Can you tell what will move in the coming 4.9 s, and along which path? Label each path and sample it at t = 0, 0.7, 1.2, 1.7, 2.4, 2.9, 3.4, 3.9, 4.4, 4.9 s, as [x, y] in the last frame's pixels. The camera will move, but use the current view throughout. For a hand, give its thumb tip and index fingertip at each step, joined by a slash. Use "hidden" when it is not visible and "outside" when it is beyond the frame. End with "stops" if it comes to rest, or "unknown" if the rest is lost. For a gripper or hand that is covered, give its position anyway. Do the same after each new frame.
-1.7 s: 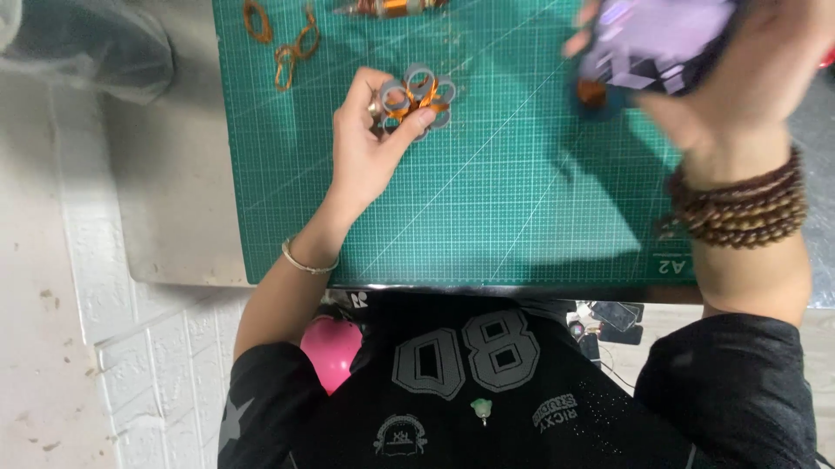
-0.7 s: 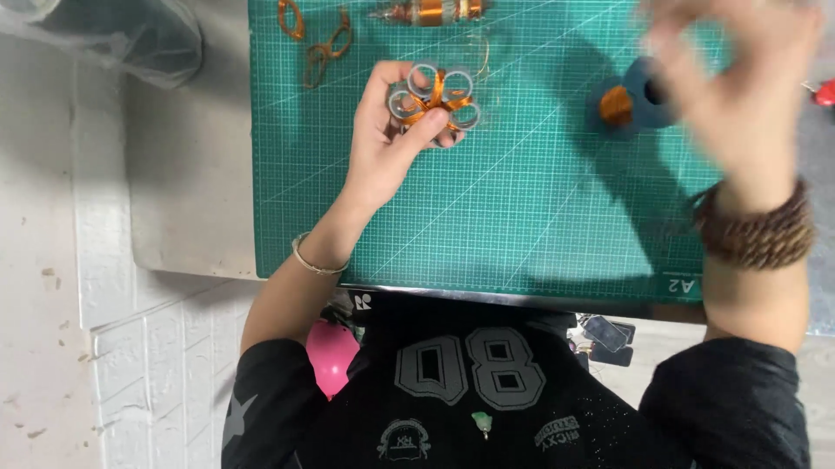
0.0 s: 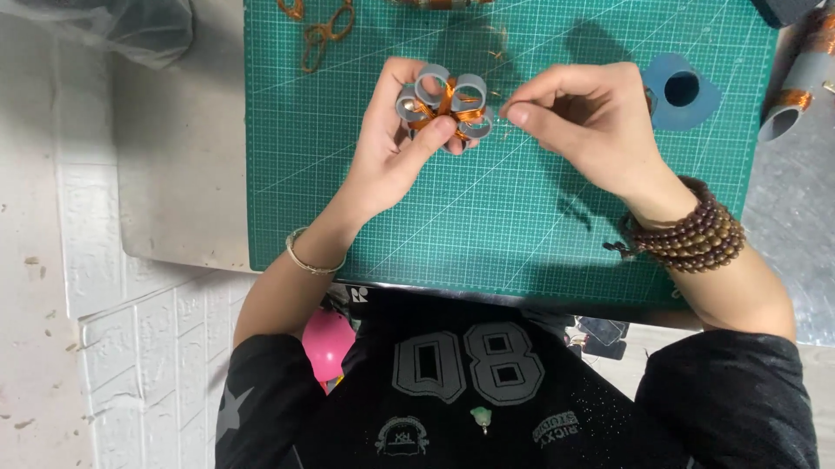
grey ring cluster wound with copper wire: [444, 107] [424, 90] [433, 93] [421, 103] [436, 108] [430, 106] [440, 110] [413, 89] [417, 85] [417, 80]
left hand: [448, 122]/[437, 98] [430, 103]/[413, 83] [438, 108]/[423, 86] [424, 120]/[405, 91] [439, 130]/[422, 100] [436, 121]/[415, 98] [448, 124]/[427, 102] [416, 104]/[396, 86] [424, 100]/[403, 80] [427, 90]/[407, 74]
right hand: [513, 107]/[506, 115] [573, 42]/[563, 65] [534, 92]/[529, 89] [531, 114]/[530, 117] [498, 142]/[489, 119] [498, 143]/[480, 140] [503, 139]/[487, 122] [513, 118]/[499, 99] [527, 111]/[514, 110] [542, 103]/[527, 102]

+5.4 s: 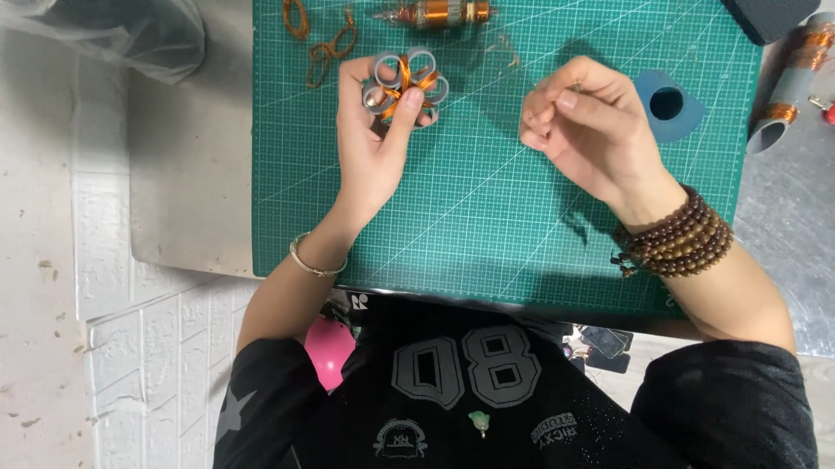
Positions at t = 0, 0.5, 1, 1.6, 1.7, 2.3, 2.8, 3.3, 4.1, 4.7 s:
grey ring cluster wound with copper wire: [406, 89] [393, 82] [413, 95] [431, 104] [434, 105] [447, 139] [443, 129] [438, 122] [451, 126] [435, 107]
left hand: [413, 92]/[394, 83] [400, 93]/[379, 83] [428, 109]/[401, 89] [424, 115]/[416, 97] [425, 116]/[420, 100] [451, 138]/[463, 129] [463, 140]/[461, 113] [453, 127]/[452, 103] [463, 136]/[481, 128] [444, 113]/[436, 94]
right hand: [553, 98]/[551, 100] [554, 74]/[547, 80] [552, 118]/[535, 107] [461, 154]/[456, 156] [465, 152]/[458, 155] [489, 145]/[496, 150] [496, 129]/[503, 147] [481, 145]/[475, 147] [496, 139]/[488, 148] [484, 147]/[484, 165]

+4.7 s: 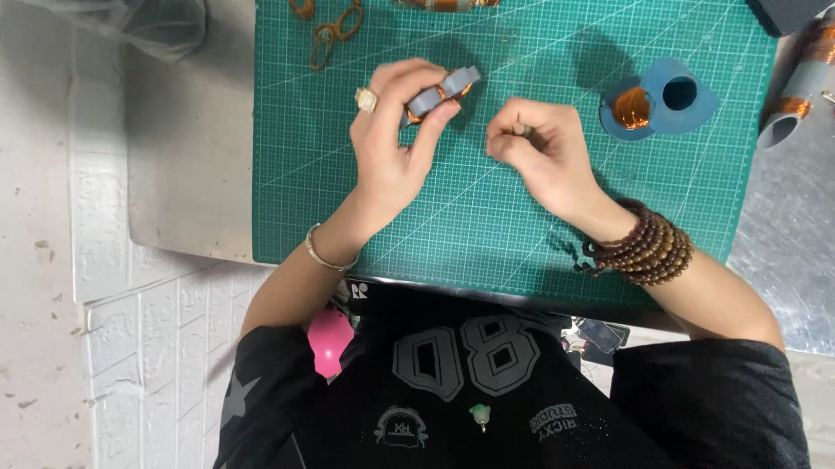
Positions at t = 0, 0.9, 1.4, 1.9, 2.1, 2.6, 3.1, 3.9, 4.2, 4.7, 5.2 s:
grey ring cluster wound with copper wire: [441, 95] [435, 108] [437, 107] [447, 147] [447, 165] [444, 157] [442, 155] [447, 155] [443, 148] [448, 160] [450, 155]
left hand: [450, 102]/[442, 82] [458, 117]/[429, 94] [460, 122]/[426, 101] [472, 144]/[443, 117] [476, 150]/[482, 122] [473, 145]/[490, 112] [470, 144]/[483, 98] [480, 151]/[491, 117] [472, 140]/[475, 88] [478, 153]/[489, 87] [477, 151]/[489, 109]
right hand: [489, 138]/[488, 156] [492, 128]/[491, 118] [486, 138]/[484, 132] [492, 138]/[499, 142] [500, 137]/[505, 154] [495, 141]/[496, 149] [496, 139]/[500, 131] [505, 146]/[512, 159] [495, 149]/[494, 122] [501, 138]/[505, 149] [514, 106]/[523, 142]

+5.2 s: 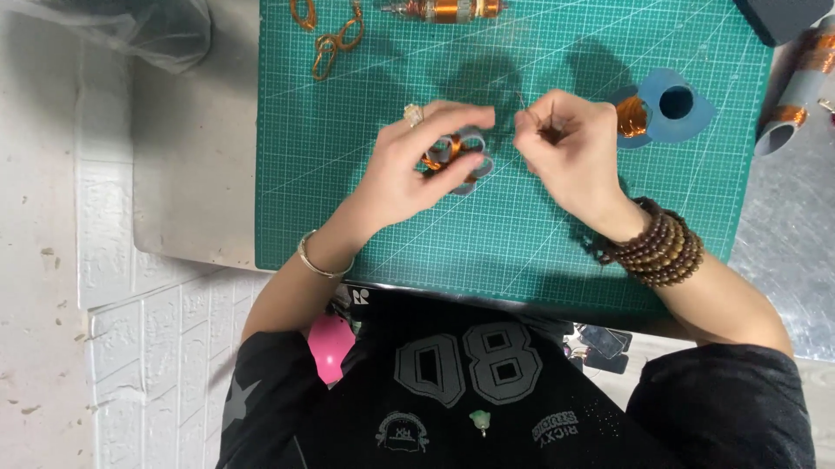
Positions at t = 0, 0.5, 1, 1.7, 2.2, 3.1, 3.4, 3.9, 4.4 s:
grey ring cluster wound with copper wire: [454, 159] [430, 152] [443, 149] [467, 107] [473, 148] [469, 138] [475, 160] [444, 88] [477, 183]
left hand: [481, 156]/[494, 114] [442, 133]/[451, 111] [438, 120]/[459, 102] [459, 111]/[450, 89] [473, 139]/[486, 114] [471, 144]/[476, 107] [468, 152]/[471, 135] [444, 108]/[426, 87] [471, 168]/[486, 150]
right hand: [517, 110]/[526, 146] [487, 140]/[498, 167] [487, 136]/[478, 119] [480, 130]/[474, 145] [516, 117]/[506, 121] [510, 156]/[512, 170] [517, 125]/[518, 137] [488, 154]/[489, 157] [520, 131]/[516, 121]

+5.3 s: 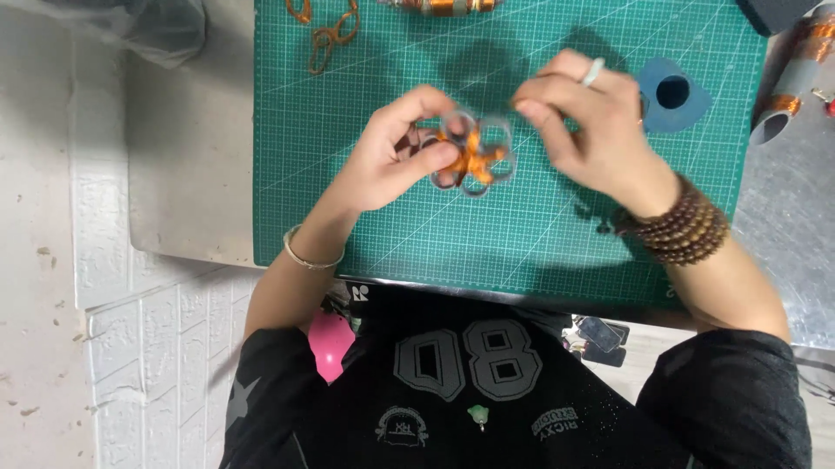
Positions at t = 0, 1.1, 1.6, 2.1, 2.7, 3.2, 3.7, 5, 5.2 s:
grey ring cluster wound with copper wire: [471, 154] [451, 99] [462, 149] [434, 76] [443, 111] [445, 121] [453, 93] [458, 132] [432, 73]
blue spool of copper wire: [663, 96] [663, 96] [663, 96] [663, 96] [663, 96] [663, 96] [652, 100] [644, 101] [637, 104]
pointed rod wrapped in copper coils: [441, 5] [471, 17] [497, 14] [523, 14] [678, 18] [745, 55] [716, 53] [706, 101] [684, 132]
left hand: [459, 148]/[461, 134] [433, 111]/[425, 90] [467, 137]/[479, 124] [433, 91]/[417, 72] [426, 103]/[433, 97] [451, 113]/[454, 98] [437, 105]/[428, 91] [439, 124]/[445, 116] [419, 95]/[407, 82]
right hand: [520, 102]/[520, 118] [482, 135]/[470, 136] [504, 115]/[506, 114] [478, 144]/[459, 137] [493, 107]/[490, 115] [492, 110]/[485, 115] [474, 134]/[462, 135] [512, 86]/[499, 95] [469, 123]/[467, 124]

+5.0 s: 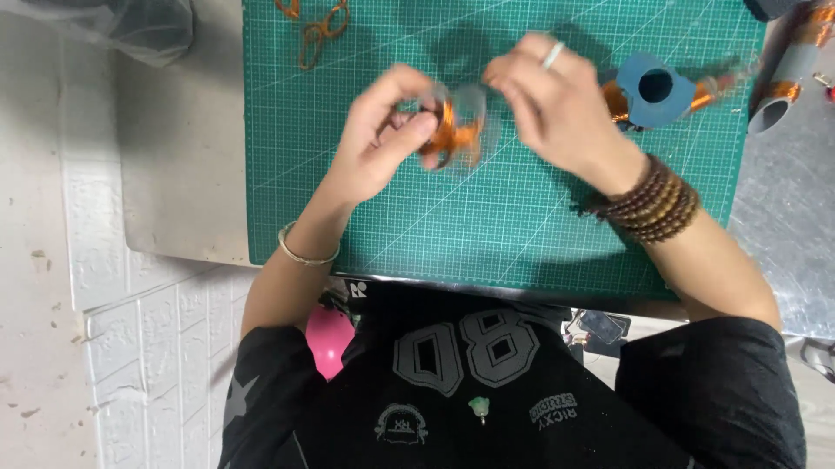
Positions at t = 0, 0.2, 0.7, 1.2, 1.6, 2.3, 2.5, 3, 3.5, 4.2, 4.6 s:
grey ring cluster wound with copper wire: [451, 128] [422, 67] [437, 140] [409, 55] [458, 134] [466, 135] [439, 92] [459, 151] [466, 112] [513, 104] [510, 108]
blue spool of copper wire: [641, 92] [634, 96] [635, 123] [610, 133] [636, 129] [637, 129] [608, 135] [633, 123] [610, 134] [575, 150] [572, 146]
pointed rod wrapped in copper coils: [705, 91] [682, 123] [688, 163] [667, 131] [645, 92] [672, 140] [662, 144] [662, 132] [675, 130] [614, 190] [601, 179]
left hand: [431, 120]/[438, 112] [410, 90]/[398, 78] [439, 125]/[442, 130] [406, 77]/[388, 64] [452, 124]/[463, 108] [457, 132]/[463, 115] [410, 101]/[422, 87] [446, 133]/[461, 122] [467, 124]/[471, 95] [482, 102]/[496, 73] [505, 117]/[509, 85]
right hand: [507, 79]/[493, 89] [463, 117]/[461, 119] [496, 82]/[490, 85] [471, 121]/[455, 116] [513, 76]/[500, 76] [526, 80]/[510, 78] [514, 107]/[483, 107] [506, 81]/[497, 77] [510, 93]/[515, 97] [560, 50]/[551, 60] [553, 79]/[555, 79]

